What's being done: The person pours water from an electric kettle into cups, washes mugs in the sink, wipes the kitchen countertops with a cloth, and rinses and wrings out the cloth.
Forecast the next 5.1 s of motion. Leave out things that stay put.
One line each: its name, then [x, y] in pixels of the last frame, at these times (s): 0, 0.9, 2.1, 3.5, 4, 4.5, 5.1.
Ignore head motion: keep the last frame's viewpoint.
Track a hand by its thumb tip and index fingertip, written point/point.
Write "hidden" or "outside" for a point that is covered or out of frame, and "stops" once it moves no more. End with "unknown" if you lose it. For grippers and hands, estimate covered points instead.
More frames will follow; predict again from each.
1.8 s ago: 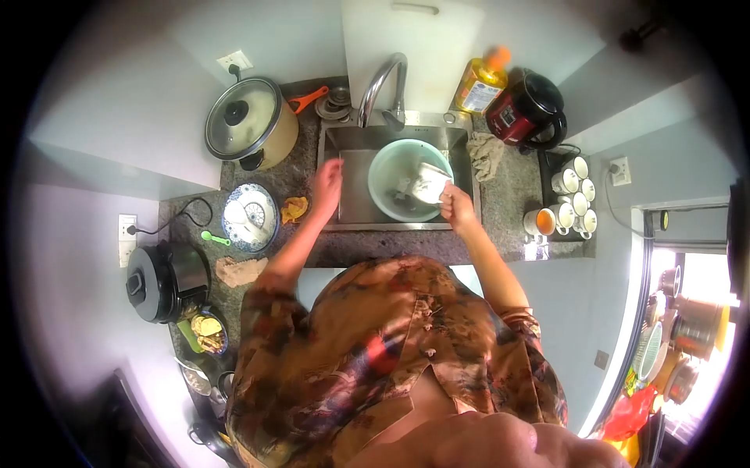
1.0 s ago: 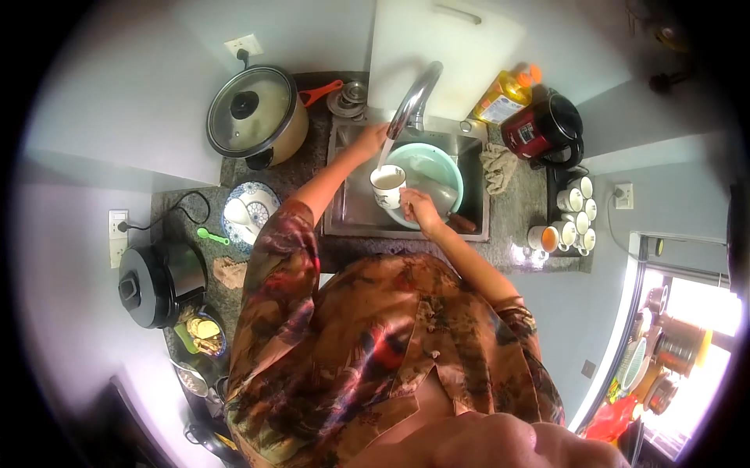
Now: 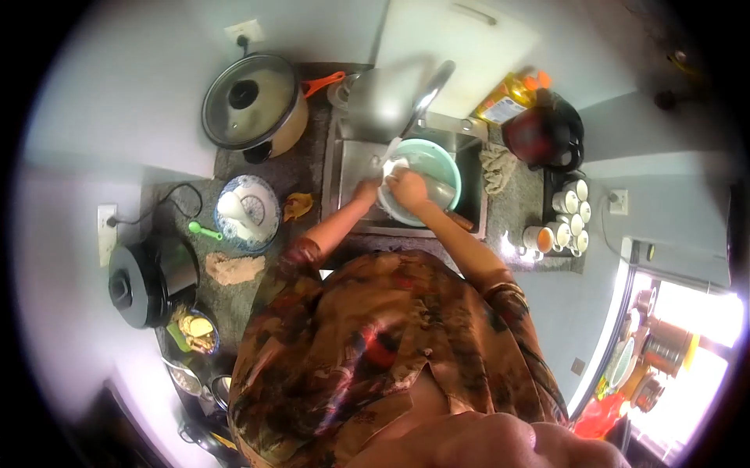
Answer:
white ceramic mug: [391, 173] [379, 183] [470, 219] [551, 200] stops
white ceramic mug: [579, 242] [579, 242] [579, 242] [592, 251] [436, 204] [401, 185] [381, 182]
left hand: [380, 178]/[378, 185] [381, 177]/[392, 174] [471, 210]/[475, 208] [501, 209]/[510, 196] [376, 180]/[374, 177] [385, 190]/[392, 187] [379, 199]/[385, 186]
right hand: [390, 177]/[395, 180] [382, 180]/[385, 179] [551, 261]/[550, 255] [588, 264]/[587, 260] [447, 215]/[442, 221] [396, 197]/[399, 199] [391, 196]/[393, 193]

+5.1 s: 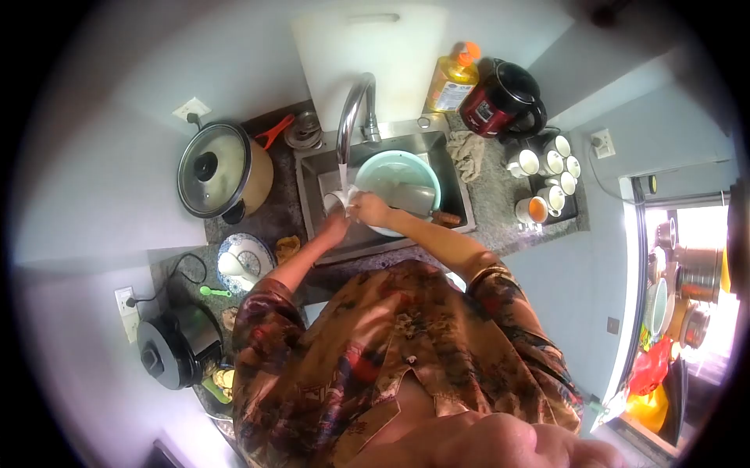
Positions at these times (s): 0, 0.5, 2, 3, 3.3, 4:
white ceramic mug: [340, 204] [336, 208] [344, 228] [416, 208] [455, 221] [494, 217]
chrome faucet handle: [371, 133] [371, 133] [371, 133] [371, 133] [374, 136] [333, 152]
left hand: [346, 218]/[349, 205] [326, 220]/[334, 215] [341, 202]/[327, 195] [376, 164]/[385, 167] [373, 142]/[375, 143] [414, 172]/[411, 162]
right hand: [349, 214]/[353, 209] [350, 214]/[354, 216] [347, 214]/[343, 219] [447, 224]/[441, 241] [481, 240]/[465, 252] [507, 237]/[493, 242]

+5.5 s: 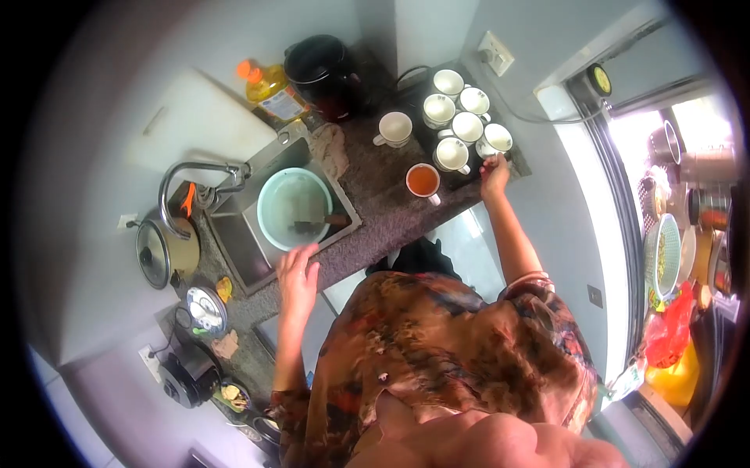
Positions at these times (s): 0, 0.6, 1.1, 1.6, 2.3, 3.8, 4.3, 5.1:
pink cloth: [224, 344] [224, 344] [224, 344] [224, 344] [224, 344] [228, 342] [225, 376] [242, 288]
yellow dishcloth: [224, 288] [224, 288] [224, 288] [224, 288] [224, 288] [225, 290] [229, 292] [273, 302]
left hand: [317, 265]/[318, 256] outside unknown
right hand: [499, 153]/[494, 158] [468, 216]/[467, 204] [402, 273]/[396, 262] [347, 287]/[339, 280] [317, 276]/[310, 272] [231, 298]/[223, 296] [230, 292]/[224, 289] [272, 299]/[270, 295]

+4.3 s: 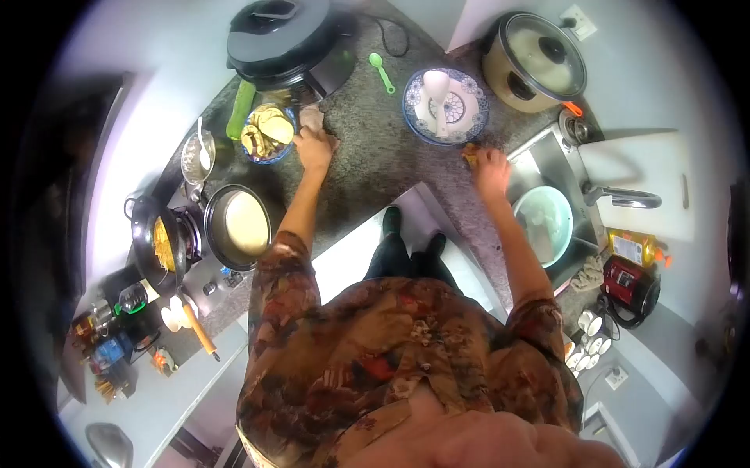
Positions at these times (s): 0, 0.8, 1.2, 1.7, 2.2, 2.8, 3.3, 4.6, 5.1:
pink cloth: [314, 125] [475, 172] [493, 134] [542, 210] [492, 155] [480, 154] stops
yellow dishcloth: [472, 156] [489, 239] [528, 258] [538, 273] [573, 270] [557, 281] [572, 255] [477, 273] [369, 294]
left hand: [324, 130]/[306, 128] [481, 193]/[485, 175] [508, 140]/[502, 126] [548, 205]/[553, 193] [498, 168]/[509, 155] [561, 269]/[578, 254] [522, 257]/[538, 236] [474, 270]/[474, 251] [355, 287]/[356, 286]
right hand: [478, 163]/[481, 152] [496, 243]/[497, 236] [534, 262]/[532, 256] [544, 280]/[540, 272] [578, 275]/[574, 259] [570, 267]/[565, 251] [585, 235]/[579, 238] [485, 259]/[476, 252] [385, 291]/[382, 282]

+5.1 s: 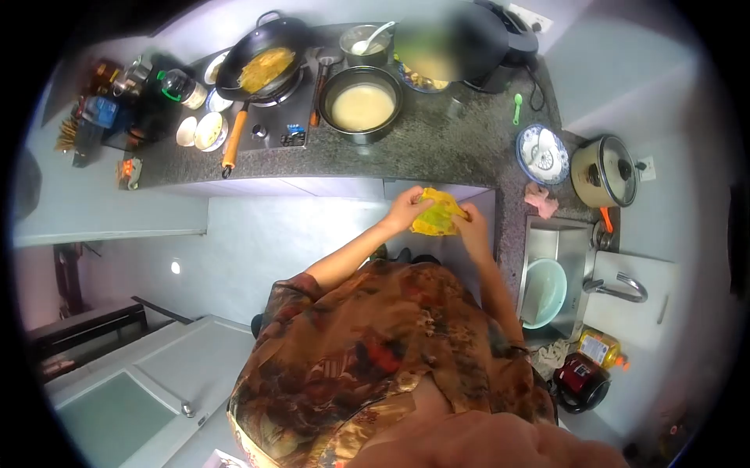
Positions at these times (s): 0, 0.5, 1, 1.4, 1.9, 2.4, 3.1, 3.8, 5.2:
yellow dishcloth: [437, 213] [403, 200] [442, 168] [476, 126] [420, 141] [427, 119] [395, 129] [356, 147] [332, 162]
black pot of pale liquid: [360, 104] [360, 104] [360, 104] [360, 104] [356, 109] [349, 129] [334, 138] [392, 96] [392, 97]
left hand: [429, 202]/[428, 202] [383, 196]/[383, 192] [423, 158]/[427, 156] [372, 129]/[368, 140] [352, 133]/[357, 131] [339, 156]/[342, 154] [324, 167]/[327, 165] [379, 118]/[372, 129] [315, 138]/[315, 129]
right hand: [452, 219]/[453, 212] [424, 194]/[426, 186] [459, 152]/[459, 149] [474, 135]/[483, 125] [426, 153]/[418, 142] [421, 137]/[425, 118] [406, 135]/[391, 132] [356, 168]/[354, 150] [336, 170]/[324, 168]

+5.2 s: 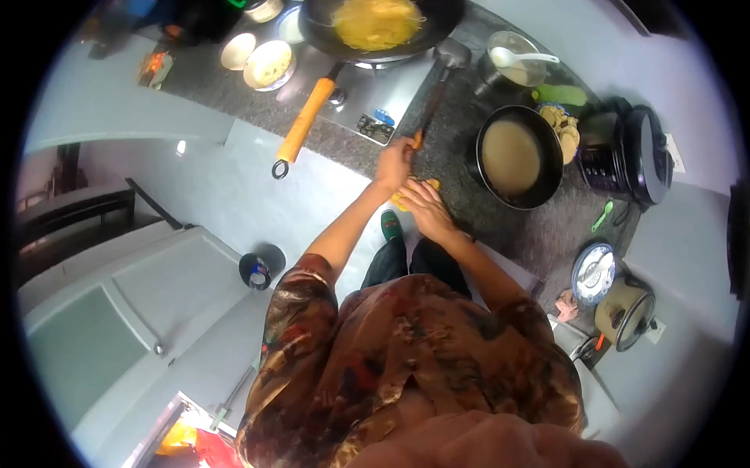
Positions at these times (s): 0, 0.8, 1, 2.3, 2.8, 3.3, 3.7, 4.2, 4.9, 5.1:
yellow dishcloth: [415, 194] [302, 142] [279, 132] [233, 30] [230, 34] [227, 39] [194, 57] [171, 51] [182, 83] [170, 84]
metal spatula with wooden handle: [436, 94] [420, 98] [420, 98] hidden hidden hidden hidden hidden hidden hidden
left hand: [407, 152]/[412, 141] [285, 279]/[285, 272] [275, 270]/[278, 265] [161, 182]/[164, 179] [166, 149]/[171, 147] [159, 146]/[165, 143] [155, 165]/[160, 163] [160, 177]/[164, 173] [162, 166]/[166, 161] [161, 166]/[166, 162]
right hand: [415, 207]/[403, 197] [303, 160]/[292, 152] [271, 148]/[268, 140] [226, 37]/[233, 24] [246, 12]/outside [223, 37]/[229, 23] [190, 63]/[195, 51] [169, 58]/[168, 51] [180, 91]/[182, 79] [167, 95]/[167, 87]

